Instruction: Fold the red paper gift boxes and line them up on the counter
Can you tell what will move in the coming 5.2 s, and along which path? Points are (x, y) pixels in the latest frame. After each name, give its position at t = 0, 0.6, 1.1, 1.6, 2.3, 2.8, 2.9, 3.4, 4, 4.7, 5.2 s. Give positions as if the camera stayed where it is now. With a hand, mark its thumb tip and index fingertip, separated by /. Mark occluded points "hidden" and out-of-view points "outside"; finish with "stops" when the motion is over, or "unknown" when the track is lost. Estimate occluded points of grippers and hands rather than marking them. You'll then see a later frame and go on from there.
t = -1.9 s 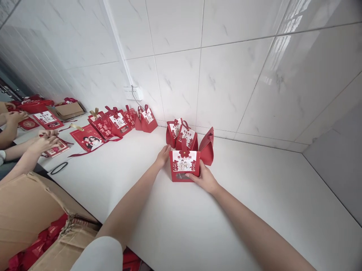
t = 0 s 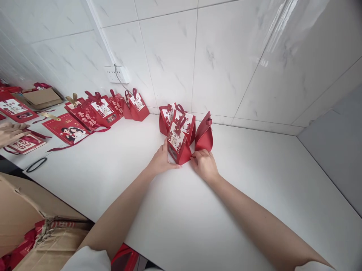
left hand: (181, 168)/(166, 137) (174, 151)/(170, 152) (171, 155)/(174, 150) (173, 158)/(178, 150) (168, 149)/(167, 135) (169, 147)/(168, 133) (169, 148)/(167, 134) (174, 148)/(174, 132) (175, 149)/(175, 133) (174, 148)/(175, 132) (171, 146)/(165, 127)
right hand: (193, 158)/(192, 159) (196, 154)/(197, 155) (190, 159)/(191, 158) (195, 156)/(195, 155) (191, 166)/(192, 161) (190, 166)/(191, 163) (189, 167)/(191, 163) (190, 166)/(191, 163) (189, 166)/(192, 164) (190, 166)/(192, 164) (190, 163)/(193, 163)

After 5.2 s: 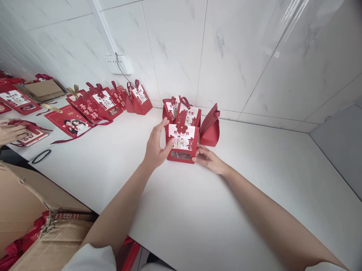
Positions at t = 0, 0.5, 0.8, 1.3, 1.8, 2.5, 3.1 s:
left hand: (174, 140)/(169, 120) (173, 139)/(178, 140) (173, 138)/(179, 139) (172, 138)/(180, 138) (175, 153)/(180, 147) (175, 149)/(179, 147) (174, 148)/(178, 146)
right hand: (194, 158)/(197, 159) (199, 149)/(196, 154) (199, 148)/(195, 152) (199, 148)/(195, 153) (200, 148)/(196, 153) (199, 150)/(197, 155) (196, 154)/(200, 156)

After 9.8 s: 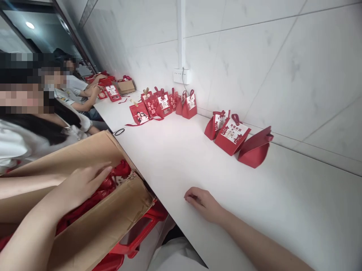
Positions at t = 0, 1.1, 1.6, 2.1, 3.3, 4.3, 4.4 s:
plain red gift box with window: (256, 149) (248, 168) (223, 151) (229, 158) (231, 165) stops
right hand: (190, 197)/(187, 201) (264, 157)/(255, 155) (254, 151)/(248, 153) (243, 147)/(242, 134) (246, 153)/(240, 154) (240, 152)/(236, 151) (239, 153)/(236, 152)

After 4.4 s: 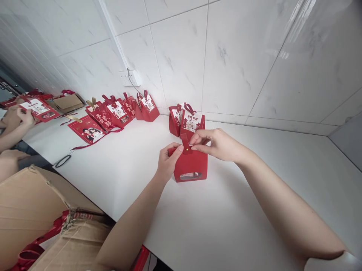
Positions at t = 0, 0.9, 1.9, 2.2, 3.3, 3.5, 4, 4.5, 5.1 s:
plain red gift box with window: (191, 163) (190, 164) (171, 142) (170, 139) (194, 166) stops
left hand: (183, 146)/(183, 153) (185, 151)/(183, 151) (179, 157)/(177, 162) (177, 157)/(175, 161) (191, 155)/(189, 151) (190, 154)/(189, 152) (189, 153)/(188, 152) stops
right hand: (195, 148)/(192, 148) (192, 147)/(192, 149) (193, 155)/(190, 158) (192, 153)/(186, 156) (185, 145)/(182, 140) (187, 144)/(186, 142) (188, 144)/(185, 145) (195, 141)/(187, 136) (197, 139)/(190, 137)

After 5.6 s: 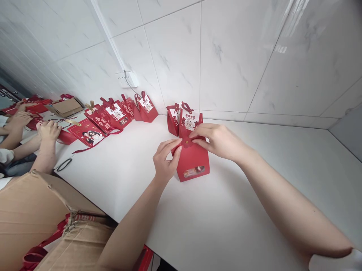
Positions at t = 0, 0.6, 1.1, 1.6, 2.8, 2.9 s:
left hand: (179, 149)/(182, 141) (180, 148)/(183, 142) (174, 145)/(179, 142) (175, 148)/(179, 145) (182, 171)/(186, 161) (182, 171)/(187, 160)

